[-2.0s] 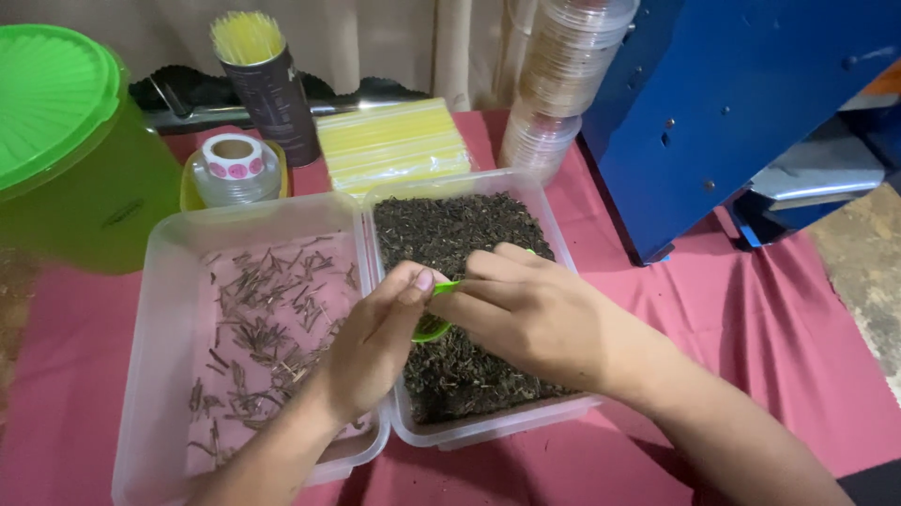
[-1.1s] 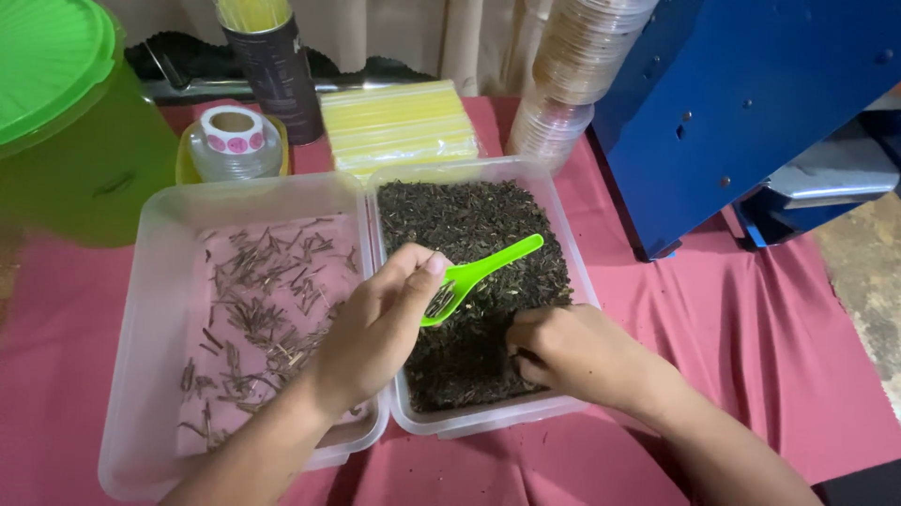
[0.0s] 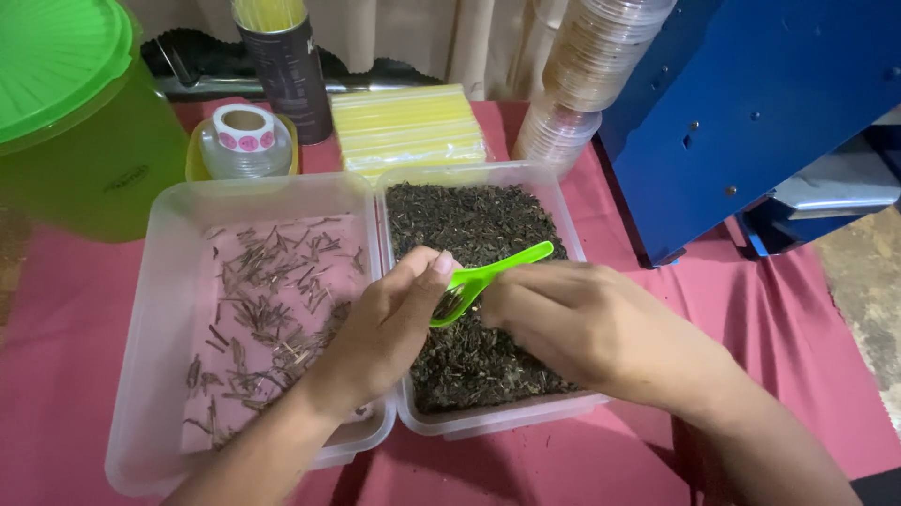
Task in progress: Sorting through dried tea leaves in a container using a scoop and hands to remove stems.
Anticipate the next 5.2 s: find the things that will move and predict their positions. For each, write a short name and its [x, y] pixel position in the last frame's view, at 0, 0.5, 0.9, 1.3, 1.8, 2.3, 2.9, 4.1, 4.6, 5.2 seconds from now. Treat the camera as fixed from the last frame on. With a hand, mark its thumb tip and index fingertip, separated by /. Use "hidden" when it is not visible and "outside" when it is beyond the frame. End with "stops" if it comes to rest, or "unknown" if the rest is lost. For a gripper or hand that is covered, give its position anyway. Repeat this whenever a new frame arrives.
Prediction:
left hand: [446, 261]/[441, 304] [427, 255]/[459, 303] [437, 254]/[430, 307] [441, 255]/[426, 306] [443, 256]/[428, 307] [450, 260]/[434, 312] [433, 253]/[435, 309] [437, 256]/[434, 304] [443, 260]/[429, 307] [445, 260]/[436, 305]
right hand: [505, 309]/[507, 325] [519, 342]/[521, 336] [550, 357]/[538, 352] [534, 363]/[531, 356] [538, 358]/[543, 354] [514, 327]/[523, 321] [518, 344]/[518, 340] [532, 330]/[533, 326] [600, 286]/[565, 290] [549, 340]/[528, 344]

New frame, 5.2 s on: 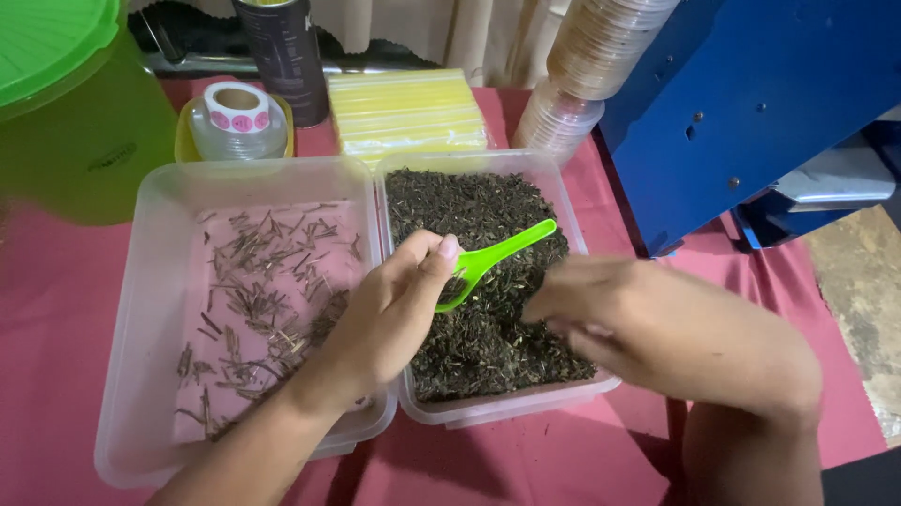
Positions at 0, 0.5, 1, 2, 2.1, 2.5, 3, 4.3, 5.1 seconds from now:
green plastic scoop: [479, 261] [470, 256] [470, 255] [453, 291] [452, 288] [475, 258] stops
left hand: [452, 247]/[441, 293] [449, 249]/[457, 268] [453, 247]/[458, 266] [436, 240]/[466, 264] [440, 240]/[459, 282] [435, 239]/[456, 284] [441, 240]/[460, 281] [436, 242]/[460, 268] [441, 242]/[463, 279]
right hand: [557, 330]/[535, 333] [513, 326]/[506, 311] [509, 320]/[503, 304] [465, 261]/[460, 271] [463, 263]/[455, 260] [586, 303]/[572, 283] [560, 320]/[553, 311] [541, 327]/[546, 312] [534, 311]/[540, 304]

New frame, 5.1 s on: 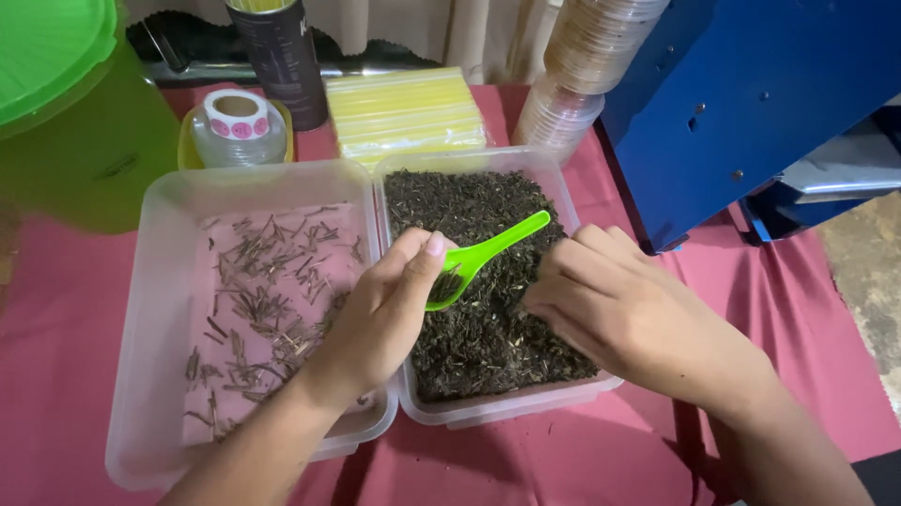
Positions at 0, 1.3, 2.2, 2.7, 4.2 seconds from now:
green plastic scoop: [474, 257] [482, 258] [481, 256] [482, 258] [468, 236]
left hand: [435, 244]/[460, 280] [436, 241]/[462, 260] [435, 245]/[459, 264] [436, 247]/[459, 263] [418, 229]/[443, 246]
right hand: [530, 310]/[536, 303] [538, 337]/[540, 307] [563, 322]/[565, 325] [549, 328]/[541, 324] [551, 315]/[548, 310]

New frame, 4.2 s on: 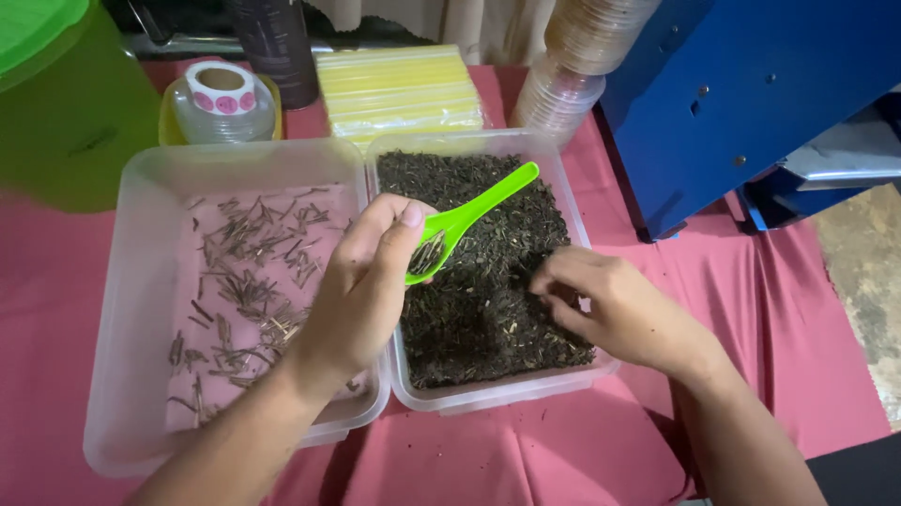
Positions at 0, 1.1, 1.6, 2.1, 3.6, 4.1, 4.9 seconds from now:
green plastic scoop: [463, 219] [479, 249] [465, 246] [471, 231] [471, 232] [468, 247] [467, 225]
left hand: [412, 210]/[438, 230] [445, 239]/[449, 275] [428, 232]/[443, 276] [424, 220]/[451, 257] [427, 222]/[448, 261] [435, 226]/[458, 266] [418, 218]/[448, 239]
right hand: [546, 303]/[544, 297] [526, 294]/[508, 275] [501, 268]/[491, 245] [560, 255]/[558, 250] [549, 292]/[525, 267] [487, 267]/[481, 268] [546, 223]/[534, 219]

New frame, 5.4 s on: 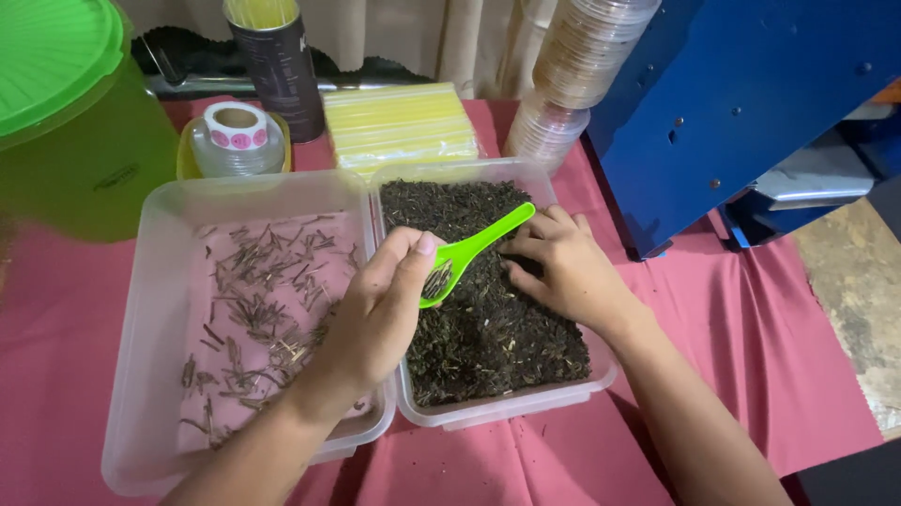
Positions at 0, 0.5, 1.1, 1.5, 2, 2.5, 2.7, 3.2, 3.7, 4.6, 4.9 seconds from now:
green plastic scoop: [465, 252] [467, 252] [468, 256] [464, 265] [452, 275] [462, 251] [464, 249] stops
left hand: [422, 244]/[449, 263] [425, 242]/[447, 262] [439, 254]/[446, 282] [441, 255]/[441, 293] [439, 253]/[460, 277] [423, 246]/[443, 271] [426, 245]/[448, 260] [426, 238]/[449, 252] [425, 240]/[443, 250] [428, 241]/[447, 263] [429, 241]/[448, 260]
right hand: [511, 269]/[510, 257] [507, 267]/[510, 260] [556, 257]/[568, 245] [478, 294]/[481, 282] [455, 288]/[468, 285] [536, 284]/[531, 276] [527, 299]/[523, 297] [487, 371]/[459, 359] [547, 304]/[510, 313] [545, 289]/[517, 296] [552, 271]/[523, 278]

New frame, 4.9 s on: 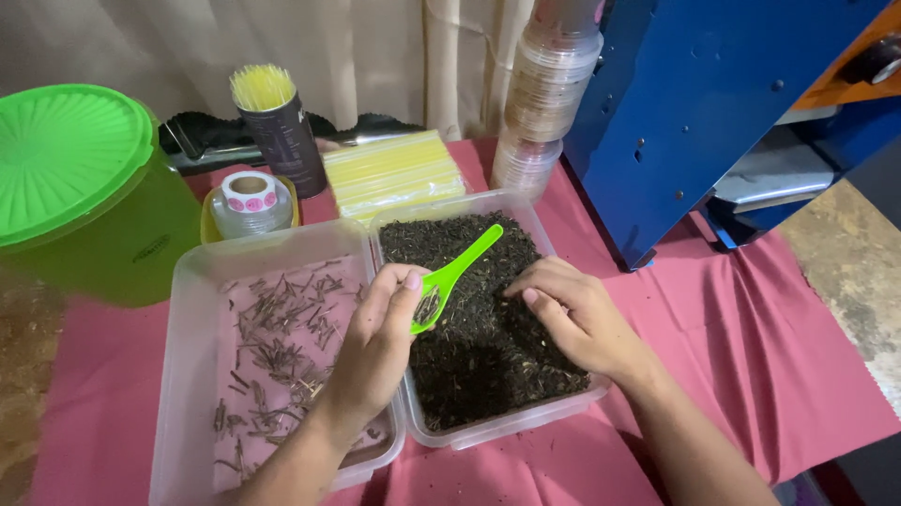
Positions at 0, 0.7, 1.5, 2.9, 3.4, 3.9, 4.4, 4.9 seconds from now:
right hand: [529, 290]/[507, 299] [512, 314]/[500, 307] [508, 324]/[507, 317] [506, 332]/[507, 329] [519, 318]/[495, 318] [519, 312]/[494, 313] [525, 320]/[481, 274] [505, 365]/[499, 349]

